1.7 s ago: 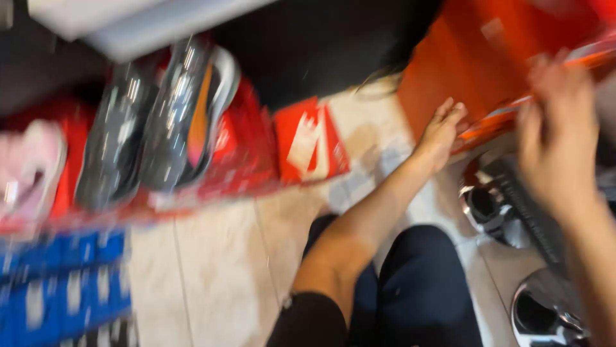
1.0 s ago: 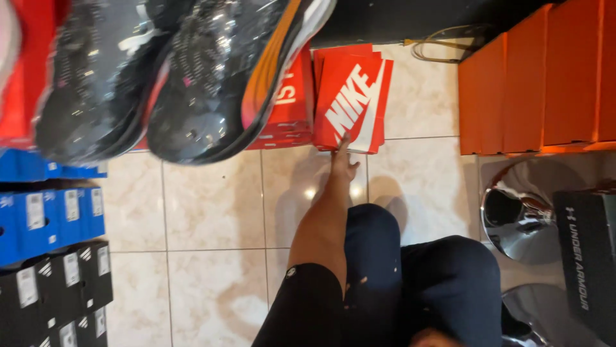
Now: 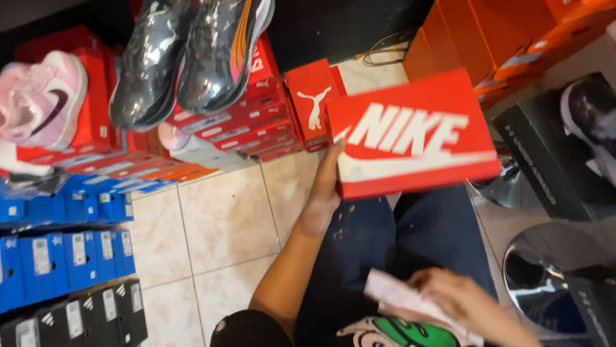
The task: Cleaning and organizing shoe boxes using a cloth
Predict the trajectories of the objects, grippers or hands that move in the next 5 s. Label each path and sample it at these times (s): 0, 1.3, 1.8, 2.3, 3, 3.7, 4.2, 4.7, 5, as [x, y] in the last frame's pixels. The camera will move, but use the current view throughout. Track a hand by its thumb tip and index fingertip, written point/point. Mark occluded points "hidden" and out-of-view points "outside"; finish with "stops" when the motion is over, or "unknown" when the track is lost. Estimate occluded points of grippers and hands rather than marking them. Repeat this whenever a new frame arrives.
red Nike shoe box: [412, 135] [423, 208] [420, 208] [414, 192] hidden outside outside hidden hidden
pale pink cloth: [414, 303] [379, 193] [397, 197] [384, 275] stops
left hand: [340, 143]/[351, 134] [337, 198]/[346, 192] [334, 182]/[342, 176] [344, 178]/[343, 163] outside outside outside [414, 83]/[413, 83] [326, 158]/[329, 164]
right hand: [436, 302]/[426, 299] [361, 210]/[341, 181] [378, 203]/[376, 176] [440, 272]/[431, 254] outside outside outside unknown

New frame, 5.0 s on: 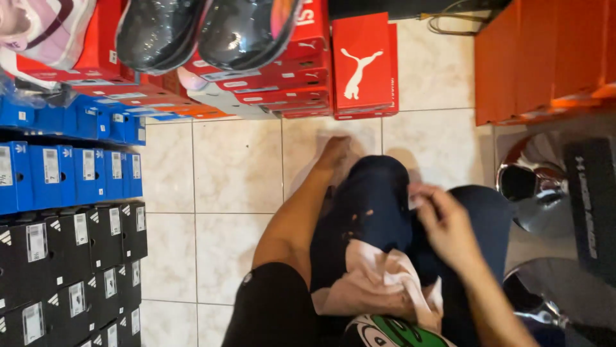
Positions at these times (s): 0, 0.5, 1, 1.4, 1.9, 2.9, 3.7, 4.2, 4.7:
red Puma shoe box with large cat logo: [362, 63] [362, 63] [349, 47] [355, 44] [374, 57] [421, 307] [471, 312] [496, 302] [496, 303]
pale pink cloth: [383, 284] [383, 284] [382, 277] [382, 271] [381, 263] [380, 216] [456, 177] [394, 193] [539, 169]
left hand: [349, 139]/[351, 146] [349, 123]/[353, 125] [341, 107]/[341, 116] [329, 115]/[326, 122] [355, 108]/[353, 113] [345, 197]/[327, 171] [377, 198]/[352, 167] [351, 170]/[353, 146] [405, 178]/[385, 144]
right hand: [420, 205]/[413, 191] [373, 249]/[368, 237] [385, 244]/[385, 240] [370, 229]/[375, 229] [388, 250]/[386, 246] [376, 238]/[369, 211] [432, 203]/[435, 175] [383, 212]/[383, 179] [495, 168]/[513, 142]

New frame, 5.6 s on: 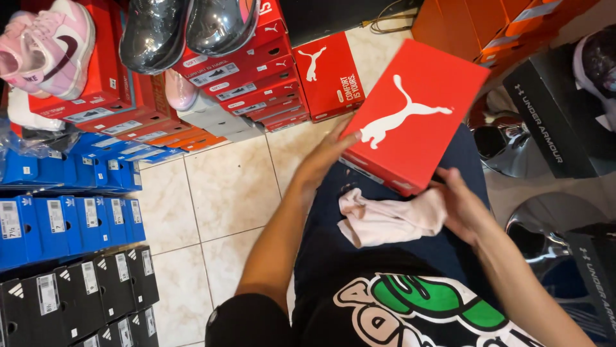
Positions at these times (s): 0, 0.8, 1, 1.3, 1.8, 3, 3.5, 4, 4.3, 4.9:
red Puma shoe box with large cat logo: [412, 116] [383, 114] [403, 85] [432, 30] outside [398, 40] [381, 39] stops
red Puma 'Comfort Is Yours' shoe box: [327, 75] [327, 75] [327, 75] [327, 75] [327, 75] [327, 75] [324, 92] [340, 92] [346, 93] [406, 35]
left hand: [366, 133]/[357, 115] [347, 156]/[329, 142] [377, 151]/[346, 136] [421, 141]/[377, 121] [390, 142]/[381, 119] unknown
right hand: [449, 171]/[440, 170] [422, 181]/[451, 158] [442, 165]/[462, 149] [471, 121]/[451, 113] [465, 45]/[453, 52] [389, 111]/[394, 123] [358, 113]/[362, 109] [372, 97]/[372, 110] [381, 93]/[376, 113] [457, 104]/[434, 101]

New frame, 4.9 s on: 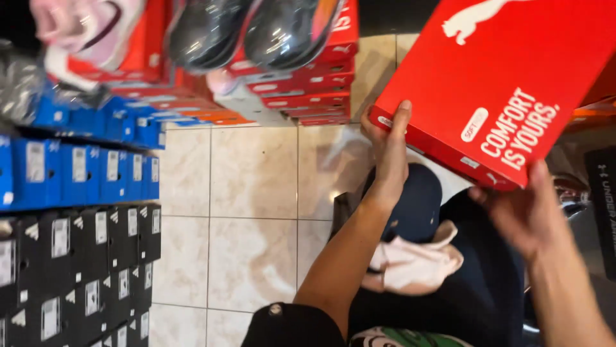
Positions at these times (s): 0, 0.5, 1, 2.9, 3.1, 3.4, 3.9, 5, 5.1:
red Puma 'Comfort Is Yours' shoe box: [496, 82] [432, 165] [449, 216] hidden [406, 158] [418, 172] [423, 179] [451, 183] [462, 180]
pale pink cloth: [414, 262] [412, 286] [393, 200] hidden hidden [419, 129] [495, 92] [498, 127] [430, 148]
left hand: [402, 109]/[376, 104] [360, 147]/[338, 135] [366, 171]/[357, 153] [338, 116]/[354, 97] [347, 115]/[365, 104] [364, 136]/[360, 124] [367, 142]/[361, 135] [365, 152]/[363, 154] [365, 149]/[366, 151]
right hand: [527, 169]/[497, 154] [459, 313]/[442, 288] [414, 211]/[414, 176] unknown

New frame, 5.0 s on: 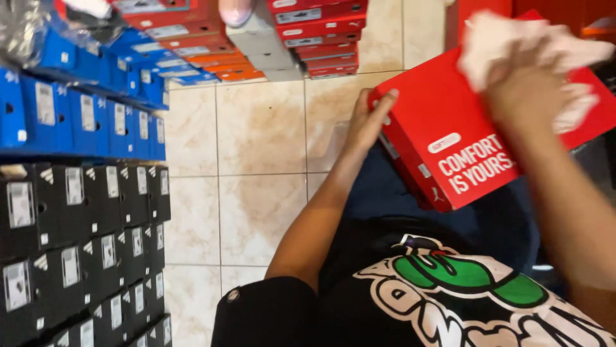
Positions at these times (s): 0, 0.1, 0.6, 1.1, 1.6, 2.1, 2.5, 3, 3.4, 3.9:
red Puma 'Comfort Is Yours' shoe box: [491, 114] [499, 112] [479, 118] [468, 109] [493, 58] [535, 8] outside [491, 8] [476, 25] [469, 27]
pale pink cloth: [529, 67] [458, 91] [564, 82] [477, 246] [459, 228] [459, 228] [459, 228] hidden hidden hidden
left hand: [392, 94]/[387, 101] [392, 92]/[389, 98] [386, 102]/[386, 108] [370, 126]/[375, 122] [410, 109]/[406, 98] [484, 94]/[443, 73] [460, 104]/[455, 77] [456, 96]/[456, 81] [458, 108]/[453, 99] [460, 114]/[453, 105]
right hand: [503, 67]/[517, 45] [451, 96]/[463, 65] [537, 85]/[543, 69] [490, 252]/[475, 253] [503, 171]/[502, 149] [549, 80]/[527, 69] [553, 26]/[539, 25] [497, 47]/[486, 51] [486, 60]/[477, 64] [480, 62]/[469, 65]

